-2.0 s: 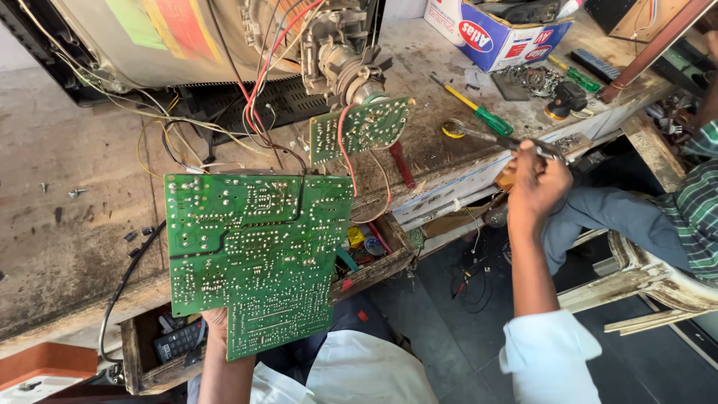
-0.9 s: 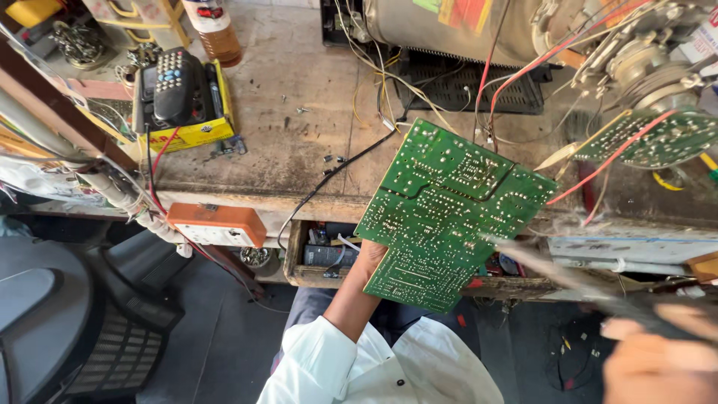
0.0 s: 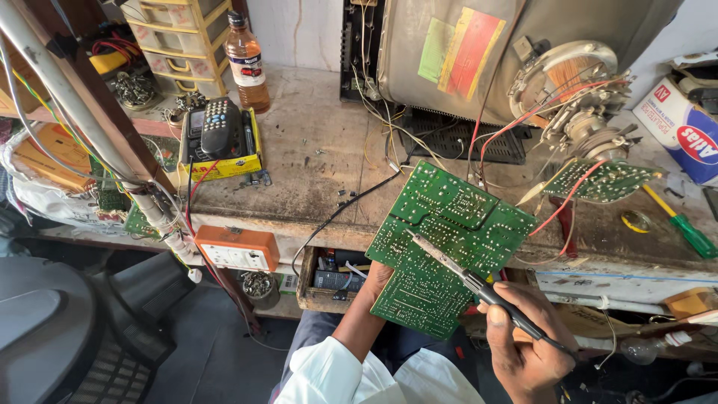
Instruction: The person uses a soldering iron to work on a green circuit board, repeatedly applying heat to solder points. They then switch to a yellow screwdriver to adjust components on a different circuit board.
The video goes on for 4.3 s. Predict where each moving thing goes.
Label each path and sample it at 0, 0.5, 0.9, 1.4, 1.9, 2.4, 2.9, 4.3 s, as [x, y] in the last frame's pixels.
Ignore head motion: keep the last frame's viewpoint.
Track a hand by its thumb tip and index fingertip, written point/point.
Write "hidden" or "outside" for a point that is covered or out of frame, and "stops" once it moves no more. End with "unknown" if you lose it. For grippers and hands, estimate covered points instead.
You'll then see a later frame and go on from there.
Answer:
large green circuit board: [447, 244] [447, 246] [449, 244] [450, 244] [465, 268] [510, 300] [492, 301] [502, 293]
soldering iron with black handle: [480, 287] [479, 286] [482, 285] [487, 282] [685, 324] [674, 328] [690, 298] [703, 298]
left hand: [408, 234]/[426, 228] [405, 229]/[430, 222] [413, 238]/[428, 225] [413, 238]/[429, 228] [424, 256]/[433, 249] [466, 288]/[473, 282] [315, 178]/[315, 173] [456, 348]/[457, 313]
right hand: [495, 303]/[504, 285] [496, 303]/[504, 282] [501, 304]/[510, 284] [510, 305]/[515, 286] [676, 373]/[673, 330] [588, 318]/[691, 331] [600, 322]/[705, 324] [600, 310]/outside

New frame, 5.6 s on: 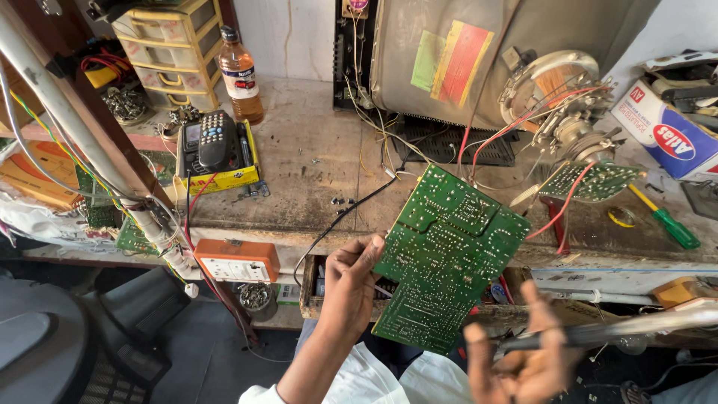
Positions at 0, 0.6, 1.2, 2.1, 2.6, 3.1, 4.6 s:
large green circuit board: [447, 252] [453, 229] [455, 229] [452, 235] [457, 231] stops
soldering iron with black handle: [595, 333] [489, 298] [503, 285] [676, 235] [671, 227] hidden [461, 288]
left hand: [376, 245]/[385, 241] [383, 223]/[394, 218] [392, 228]/[401, 225] [390, 226]/[398, 225] [392, 229]/[399, 225] stops
right hand: [475, 324]/[559, 328] [433, 314]/[468, 299] [463, 303]/[478, 288] [701, 238]/[686, 247] [679, 227]/[668, 241] unknown

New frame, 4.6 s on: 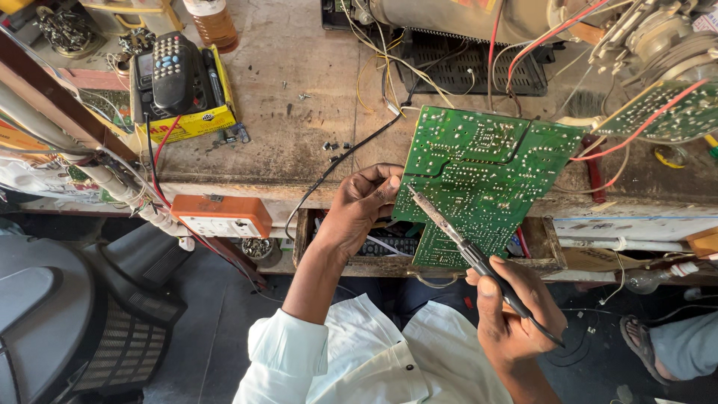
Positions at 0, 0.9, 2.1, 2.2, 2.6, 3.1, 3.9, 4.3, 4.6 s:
soldering iron with black handle: [476, 258] [486, 245] [490, 241] [489, 241] [489, 241] [490, 238] stops
right hand: [488, 275]/[499, 255] [507, 263]/[508, 242] [507, 255]/[508, 236] [505, 257]/[506, 239] [506, 255]/[507, 235] [508, 250]/[506, 233] [511, 249]/[506, 234] [512, 246]/[506, 229] [517, 245]/[507, 228]

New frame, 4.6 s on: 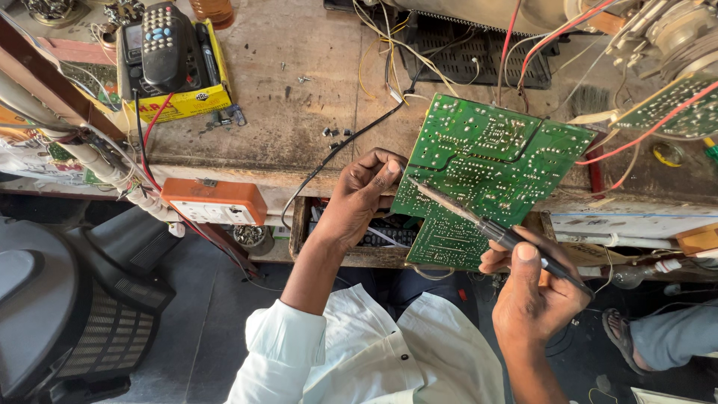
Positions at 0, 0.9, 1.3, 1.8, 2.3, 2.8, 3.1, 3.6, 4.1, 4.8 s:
large green circuit board: [485, 175] [457, 179] stops
soldering iron with black handle: [500, 235] [682, 266] [699, 262] [633, 291] [567, 319] [576, 332] [575, 331] [580, 338] [598, 285] [584, 218]
left hand: [395, 166]/[401, 172] [375, 169]/[385, 169] [373, 172]/[380, 168] [338, 160]/[337, 159] [335, 114]/[330, 109] [261, 221]/[277, 210] [280, 307]/[282, 309] [302, 229]/[300, 228] [330, 226]/[328, 223] [282, 269]/[282, 261]
right hand: [523, 244]/[513, 227] [710, 283]/[690, 277] outside/[712, 281] [653, 255]/[638, 259] [615, 281]/[616, 279] [577, 311]/[588, 305] [554, 328]/[568, 320] [558, 359]/[576, 347] [546, 306]/[581, 285] [530, 244]/[572, 211]

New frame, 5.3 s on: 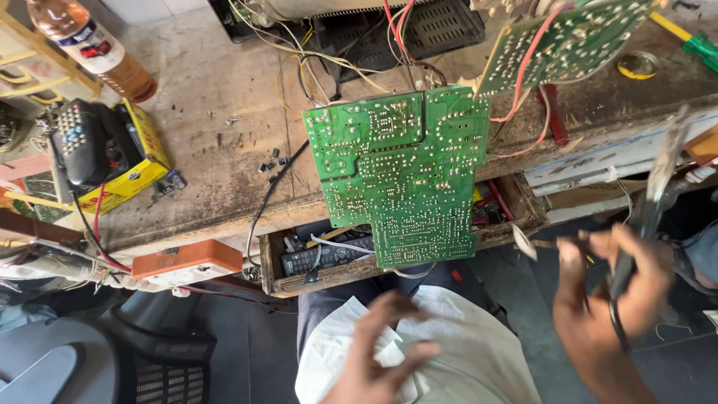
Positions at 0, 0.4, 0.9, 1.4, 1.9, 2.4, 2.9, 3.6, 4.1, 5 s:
soldering iron with black handle: [639, 230] [616, 273] [666, 259] outside outside outside outside outside outside [573, 246]
small white spool of solder wire: [525, 241] [545, 290] [594, 278] [637, 71] [616, 52] [614, 52] [622, 52] [661, 50] [708, 48] [368, 241]
left hand: [439, 347]/[402, 294] [563, 298]/[555, 283] [609, 277]/[614, 279] [663, 61]/[661, 63] [628, 54]/[615, 43] [625, 55]/[611, 44] [622, 58]/[621, 47] [622, 57]/[633, 48] outside [392, 227]/[386, 223]
right hand: [565, 253]/[614, 239] [570, 289]/[590, 285] [636, 273]/[661, 274] outside outside outside outside outside outside [613, 269]/[599, 253]

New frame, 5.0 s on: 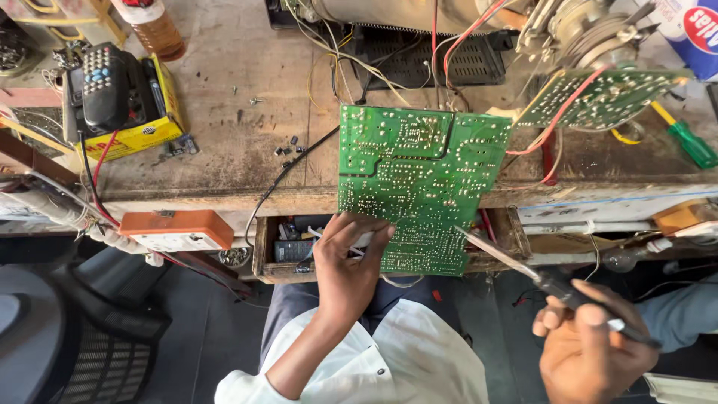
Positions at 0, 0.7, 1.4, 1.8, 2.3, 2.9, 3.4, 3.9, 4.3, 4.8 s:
soldering iron with black handle: [555, 286] [462, 281] [472, 268] [462, 274] [475, 261] [465, 271] [466, 270] [464, 268] [464, 270] [470, 277]
small white spool of solder wire: [361, 240] [357, 234] [359, 231] [359, 232] [358, 231] [358, 231] [356, 231] [354, 231] [354, 231] [342, 231]
left hand: [388, 231]/[383, 225] [382, 218]/[378, 214] [385, 217]/[381, 212] [386, 217]/[381, 213] [385, 216]/[381, 212] [386, 217]/[382, 212] [384, 215]/[381, 211] [382, 214]/[378, 211] [383, 214]/[378, 211] [368, 219]/[366, 213]
right hand: [589, 315]/[579, 297] [468, 297]/[478, 279] [486, 284]/[486, 264] [474, 288]/[480, 268] [491, 278]/[492, 259] [473, 284]/[482, 262] [476, 285]/[484, 261] [474, 285]/[483, 262] [474, 284]/[483, 261] [448, 290]/[453, 269]

